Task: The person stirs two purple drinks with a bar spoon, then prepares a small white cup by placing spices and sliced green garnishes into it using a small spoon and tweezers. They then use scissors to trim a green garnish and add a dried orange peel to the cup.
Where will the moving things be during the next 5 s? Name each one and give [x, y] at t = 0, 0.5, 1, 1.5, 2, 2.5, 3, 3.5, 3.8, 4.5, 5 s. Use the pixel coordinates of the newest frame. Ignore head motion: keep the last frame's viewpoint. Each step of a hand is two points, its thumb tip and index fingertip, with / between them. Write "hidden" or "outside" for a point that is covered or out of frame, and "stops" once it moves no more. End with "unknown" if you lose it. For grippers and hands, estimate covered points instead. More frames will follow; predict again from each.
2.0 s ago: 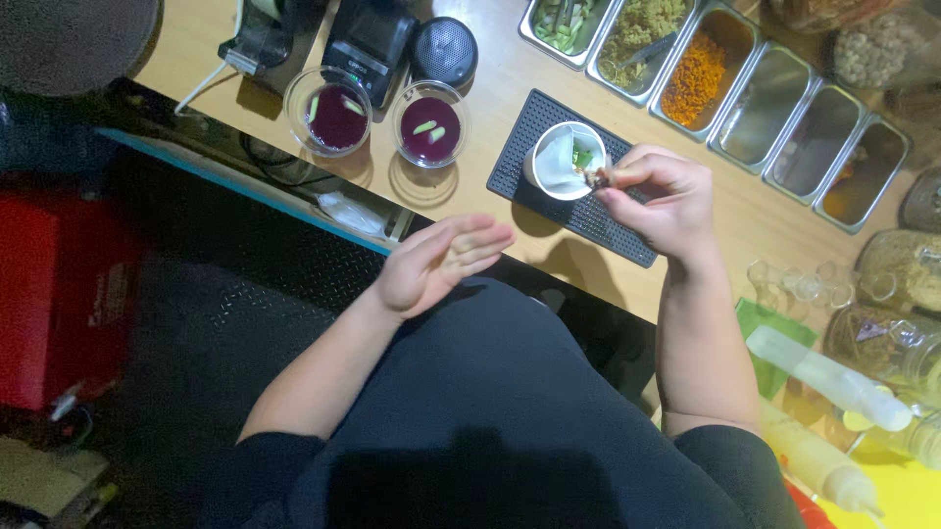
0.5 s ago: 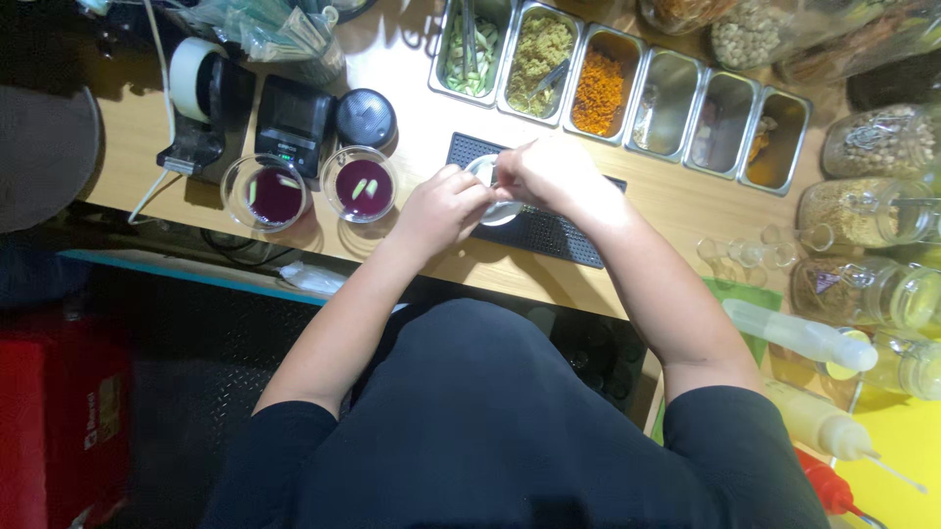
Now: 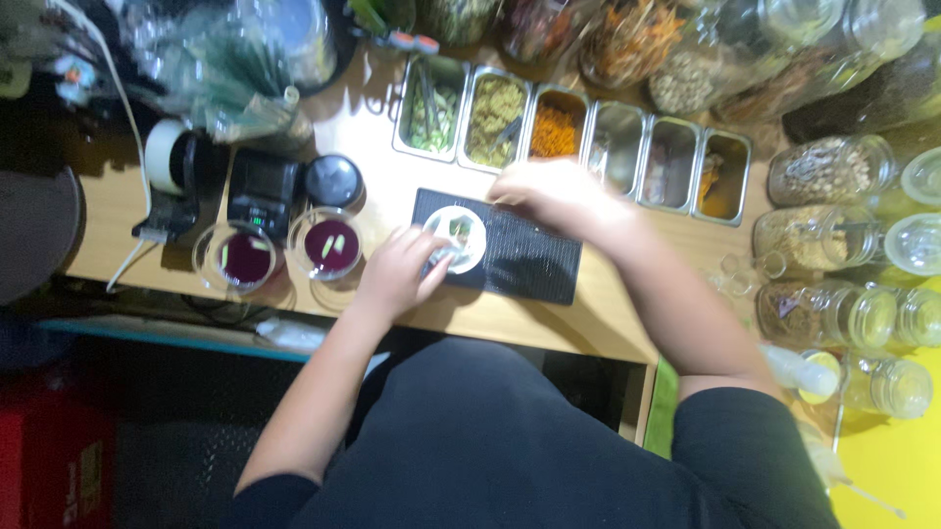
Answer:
dried orange peel strips: [629, 41] [629, 41] [629, 41] outside outside outside outside outside [679, 2] outside outside
left hand: [445, 263]/[445, 251] [434, 280]/[430, 279] [436, 279]/[431, 280] [431, 274]/[426, 277] [426, 274]/[421, 277] [427, 274]/[423, 276] [426, 274]/[423, 277] [450, 302]/[447, 301] [513, 307]/[511, 304] [707, 100]/[751, 42] [750, 38]/outside
right hand: [519, 204]/[502, 192] outside [670, 23]/[666, 23] outside outside outside outside outside outside outside outside

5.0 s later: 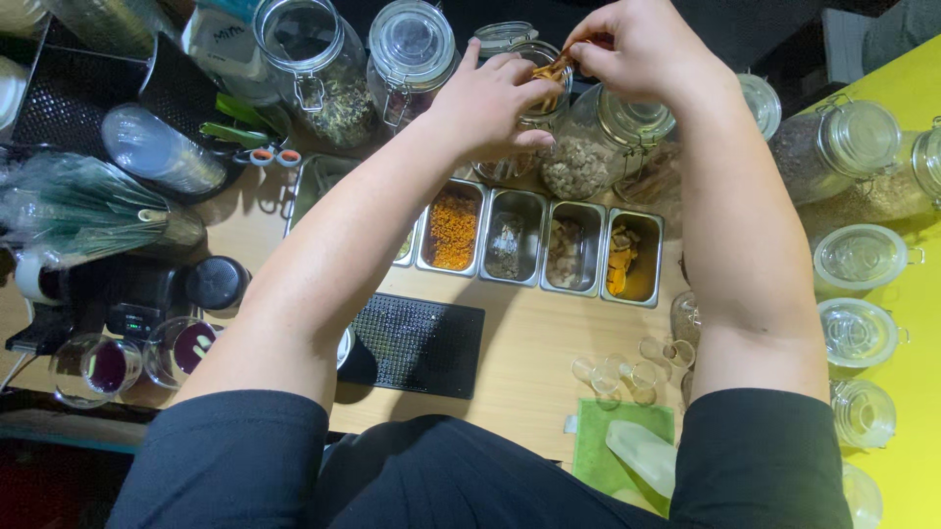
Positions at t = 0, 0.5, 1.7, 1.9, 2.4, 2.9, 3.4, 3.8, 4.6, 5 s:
dried orange peel strips: [550, 69] [585, 36] [239, 296] [250, 303] [263, 322] [224, 304] [238, 316] [223, 355] [233, 381] [246, 375]
left hand: [543, 145]/[543, 93] [530, 142]/[531, 78] [262, 265]/[278, 275] [281, 275]/[297, 280] [259, 279]/[270, 289] [209, 255]/[214, 266] [233, 280]/[238, 286] [261, 311]/[282, 309] [272, 331]/[284, 332] [269, 328]/[283, 331]
right hand: [576, 51]/[571, 40] [611, 20]/[603, 24] [239, 332]/[213, 317] [237, 338]/[216, 324] [231, 424]/[211, 391] [252, 462]/[249, 455] [264, 351]/[248, 338] [211, 380]/[180, 362] [210, 394]/[191, 386] [234, 390]/[220, 383]

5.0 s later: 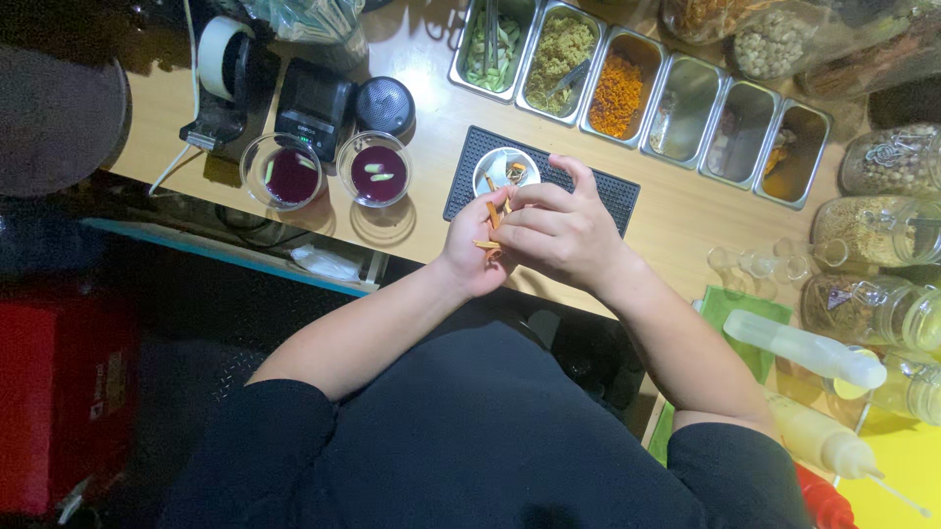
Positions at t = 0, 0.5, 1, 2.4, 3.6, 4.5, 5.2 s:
dried orange peel strips: [493, 232] [510, 176] [496, 152] hidden [535, 271] [550, 166] [524, 178]
left hand: [500, 189]/[525, 193] [492, 151]/[535, 149] [499, 133]/[523, 153] [538, 287]/[528, 289] [506, 219]/[560, 255] [461, 327]/[460, 312] [520, 210]/[516, 202]
right hand: [503, 242]/[496, 231] [517, 193]/[525, 180] [521, 195]/[528, 156] [537, 285]/[507, 258] [555, 267]/[543, 256] [568, 164]/[559, 151] [540, 184]/[536, 173]

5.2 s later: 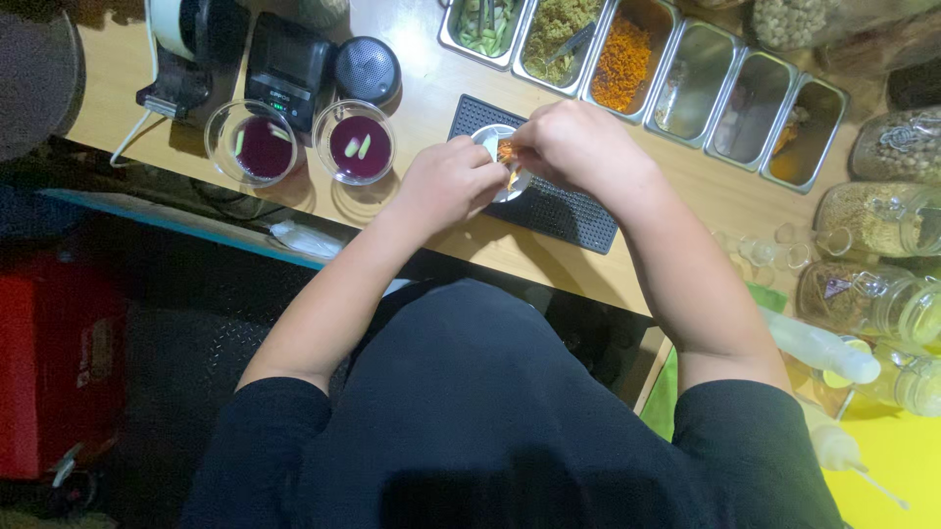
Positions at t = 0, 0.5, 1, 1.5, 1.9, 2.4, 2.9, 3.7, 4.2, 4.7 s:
dried orange peel strips: [507, 154] [502, 159] [497, 164] [497, 165] [498, 166] [498, 168] [496, 172] [493, 177] [491, 196] hidden
small white cup with filter bag: [497, 162] [497, 162] [497, 162] [497, 162] [497, 162] [497, 162] [497, 162] [492, 192] stops
left hand: [501, 189]/[496, 181] [503, 185]/[491, 177] [502, 189]/[488, 176] [491, 185]/[486, 173] [493, 183]/[485, 171] [493, 187]/[488, 174] [490, 196]/[495, 184] [501, 193]/[487, 171] [479, 180]/[471, 164] [484, 170]/[477, 161]
right hand: [524, 162]/[520, 149] [511, 163]/[515, 161] [506, 177]/[496, 164] [500, 169]/[500, 159] [495, 173]/[498, 163] [512, 179]/[495, 156] [501, 173]/[497, 170] [511, 198]/[504, 189] [515, 208]/[502, 201] [507, 213]/[503, 205]

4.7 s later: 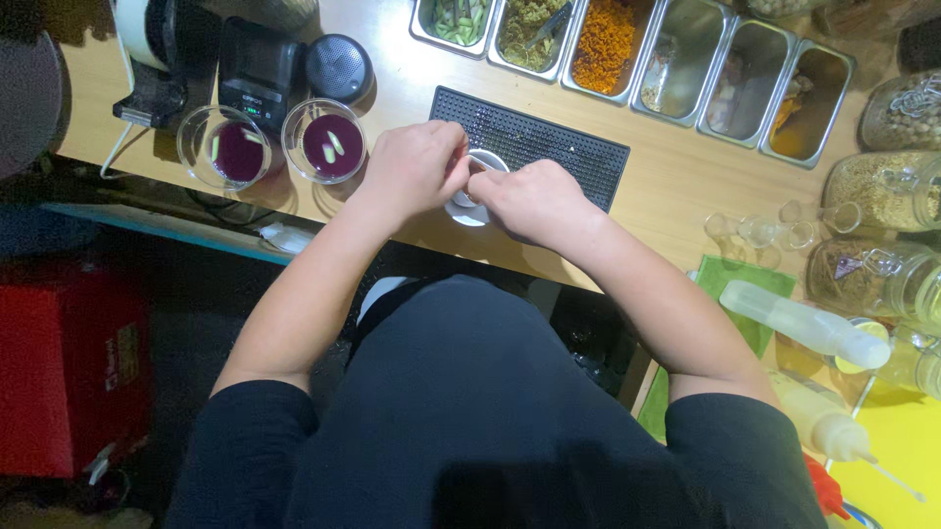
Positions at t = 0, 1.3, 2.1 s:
small white cup with filter bag: [473, 188] [492, 190] [491, 177]
left hand: [464, 161]/[456, 152] [488, 167]/[488, 159] [455, 174]/[460, 151]
right hand: [492, 202]/[487, 194] [512, 233]/[519, 198] [554, 202]/[556, 194]

